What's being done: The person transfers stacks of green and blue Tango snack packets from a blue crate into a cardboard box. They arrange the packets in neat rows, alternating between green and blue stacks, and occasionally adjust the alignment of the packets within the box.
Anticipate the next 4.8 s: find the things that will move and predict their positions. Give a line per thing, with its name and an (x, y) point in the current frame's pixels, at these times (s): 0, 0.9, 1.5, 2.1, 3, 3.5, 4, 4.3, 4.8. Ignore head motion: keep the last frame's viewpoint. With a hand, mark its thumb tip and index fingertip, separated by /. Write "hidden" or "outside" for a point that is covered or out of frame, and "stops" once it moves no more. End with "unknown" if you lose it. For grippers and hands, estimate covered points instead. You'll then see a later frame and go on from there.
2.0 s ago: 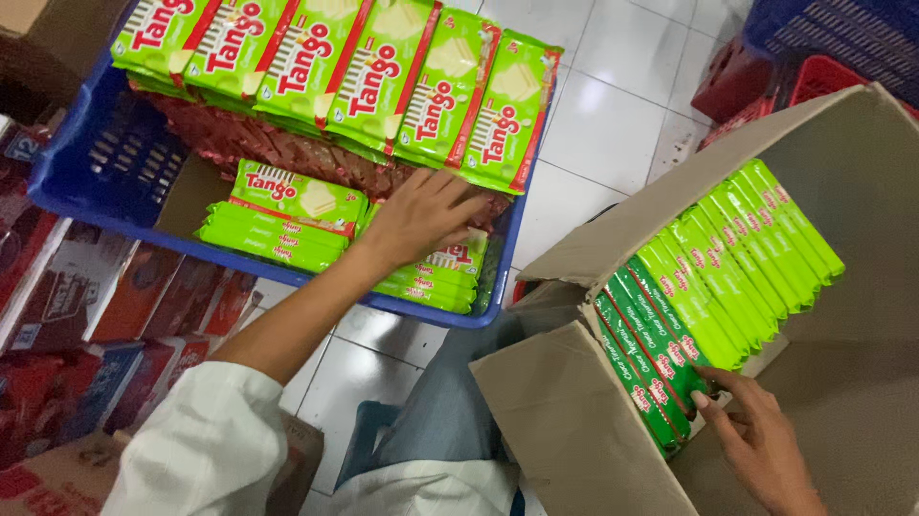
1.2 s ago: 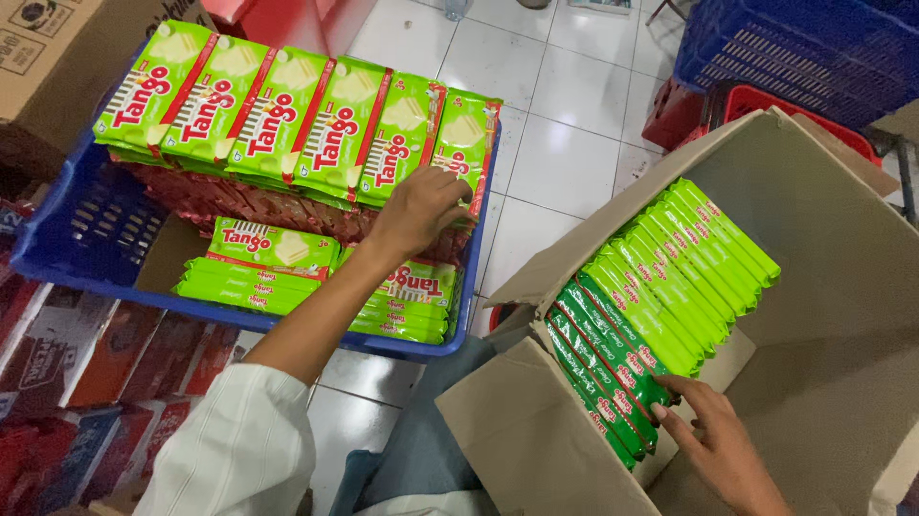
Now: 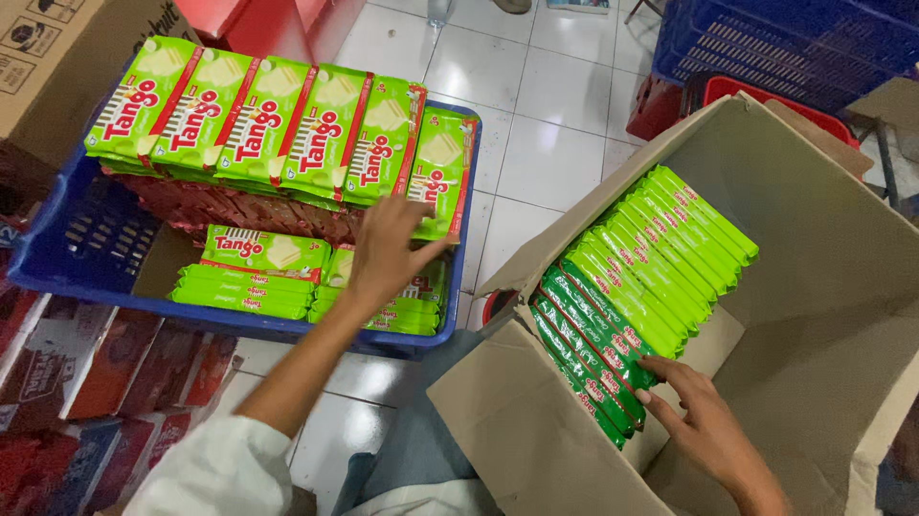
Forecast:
stack of green Tango wafer packets: (439, 172) (436, 191) (431, 231) (650, 217) (776, 335) (828, 229) (748, 219) (730, 200) (737, 182)
left hand: (458, 247)/(435, 224) (422, 233)/(403, 223) (413, 272)/(418, 265) (602, 295)/(560, 246) (746, 345)/(775, 292) (720, 257)/(728, 215) (736, 262)/(727, 217) (744, 266)/(737, 218) (738, 266)/(726, 214)
right hand: (644, 401)/(636, 372) (644, 404)/(637, 374) (643, 410)/(640, 374) (698, 393)/(699, 370) (771, 394)/(797, 332) (820, 280)/(885, 247) (755, 251)/(775, 220) (748, 226)/(751, 207) (732, 194)/(757, 182)

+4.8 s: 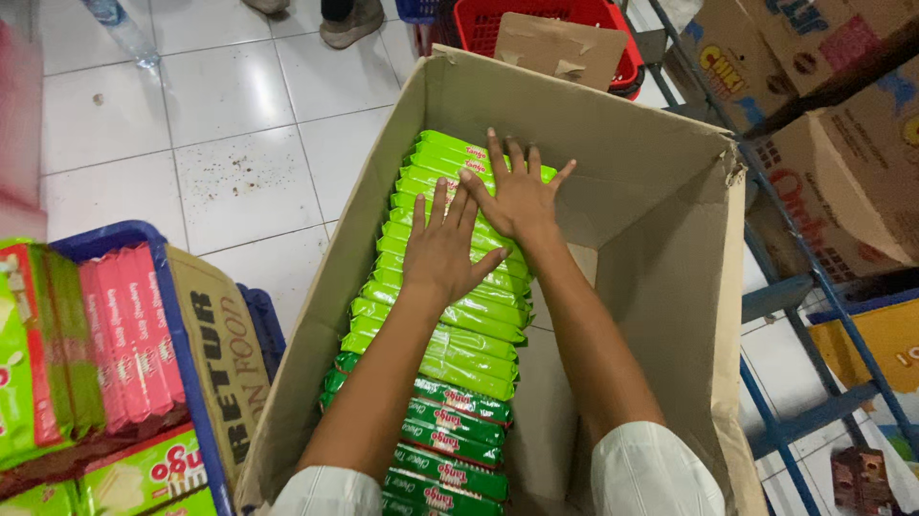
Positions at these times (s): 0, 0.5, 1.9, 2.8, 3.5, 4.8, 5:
stack of green Tango wafer packets: (467, 159) (501, 164) stops
stack of green Tango wafer packets: (40, 351) (40, 351) (40, 351) (40, 351) (42, 317) (449, 409) (535, 429)
left hand: (512, 257)/(479, 197) (477, 318)/(444, 258) outside/(211, 476) outside/(210, 462) (110, 446)/(51, 367) outside outside
right hand: (467, 178)/(492, 143) (430, 264)/(459, 221) (523, 395)/(517, 376) (519, 404)/(512, 383) (521, 407)/(513, 386) (612, 416)/(598, 331) (543, 501)/(533, 328)

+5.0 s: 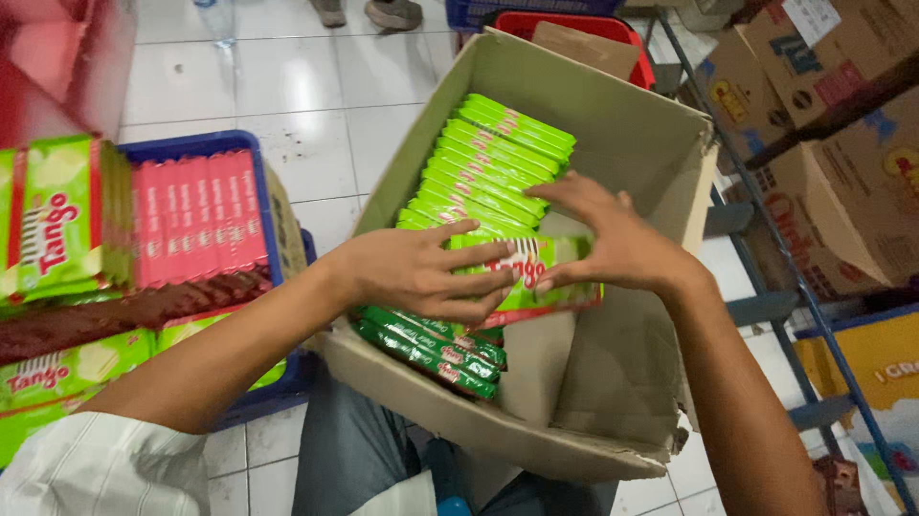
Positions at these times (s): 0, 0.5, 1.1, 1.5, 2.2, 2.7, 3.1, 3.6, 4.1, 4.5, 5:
stack of green Tango wafer packets: (526, 272) (567, 231) (602, 130) (608, 131) (567, 118) (548, 112) (537, 112) (538, 116) (537, 121) (534, 118) (525, 112)
left hand: (483, 318)/(497, 306) (493, 165)/(551, 162) (530, 139)/(513, 123) (530, 135)/(513, 122) (536, 146)/(508, 109) (530, 136)/(532, 84) (527, 146)/(533, 99) (530, 144)/(532, 103) stops
right hand: (526, 296)/(531, 198) (578, 241)/(571, 211) (609, 161)/(647, 122) (614, 162)/(654, 121) (568, 142)/(589, 96) (538, 132)/(557, 92) (525, 125)/(541, 95) (564, 114)/(579, 111) (572, 131)/(586, 132) (567, 124)/(579, 123) (563, 126)/(572, 115)

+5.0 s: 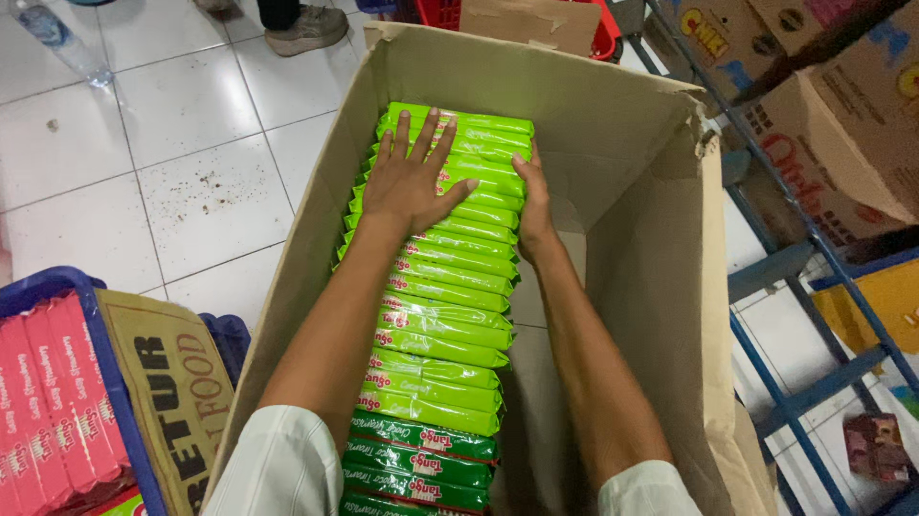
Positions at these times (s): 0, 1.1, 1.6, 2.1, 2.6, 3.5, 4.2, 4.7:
left hand: (476, 190)/(455, 133) (477, 191)/(466, 137) (468, 206)/(452, 154) (476, 291)/(462, 236) (454, 412)/(435, 353) (442, 480)/(413, 408) outside outside
right hand: (511, 162)/(522, 134) (527, 191)/(489, 176) (543, 228)/(544, 195) (523, 234)/(544, 216) (483, 423)/(511, 351) outside/(481, 483) outside/(444, 479) outside/(440, 462)

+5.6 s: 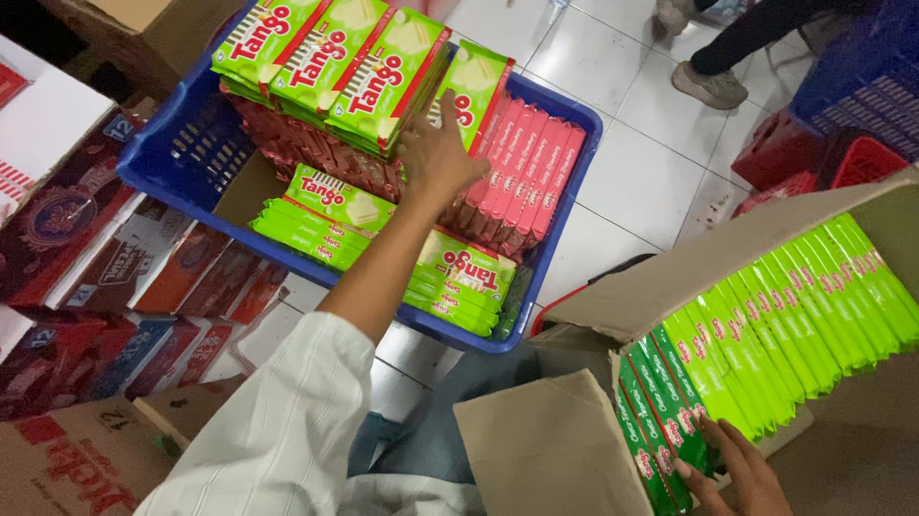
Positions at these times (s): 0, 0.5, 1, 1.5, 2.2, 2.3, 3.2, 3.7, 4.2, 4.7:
stack of green Tango wafer packets: (467, 103) (496, 139) (820, 363) (733, 484) (652, 455) (647, 452) (657, 422) (678, 428) stops
left hand: (492, 169)/(447, 98) (510, 192)/(467, 114) (683, 396)/(822, 346) (652, 459)/(840, 496) (678, 450)/(684, 411) (681, 441)/(666, 403) (703, 411)/(683, 391) (703, 415)/(685, 388) (706, 431)/(702, 385) (699, 425)/(680, 375)
right hand: (683, 478)/(700, 426) (677, 474)/(698, 429) (861, 488)/(838, 463) outside/(833, 505) outside/(730, 471) outside/(724, 464) (668, 510)/(739, 446) outside/(749, 445) (659, 513)/(735, 441) (733, 498)/(748, 450)

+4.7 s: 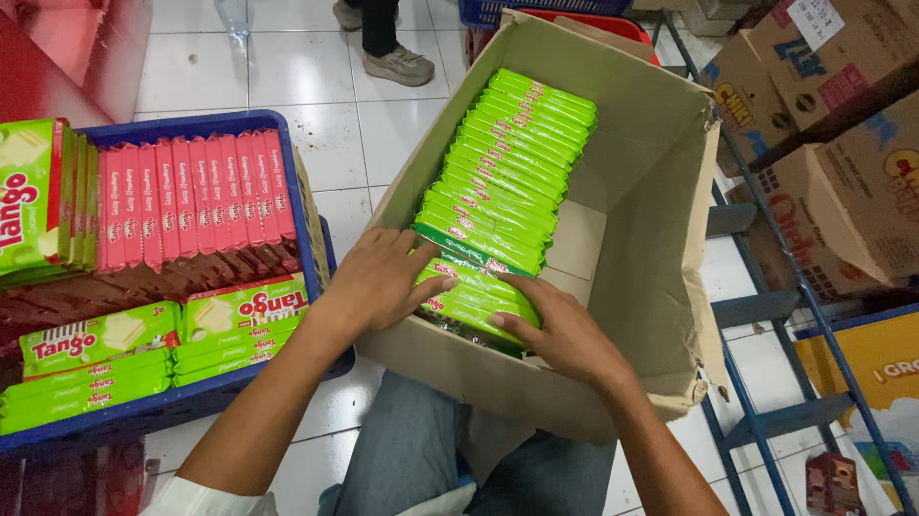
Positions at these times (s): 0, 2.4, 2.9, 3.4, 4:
stack of green Tango wafer packets: (37, 196) (69, 184) (81, 185) (203, 172) (445, 139)
left hand: (453, 288)/(435, 264) (100, 249)/(26, 221) (103, 239)/outside (204, 256)/(56, 216) (394, 233)/(334, 144)

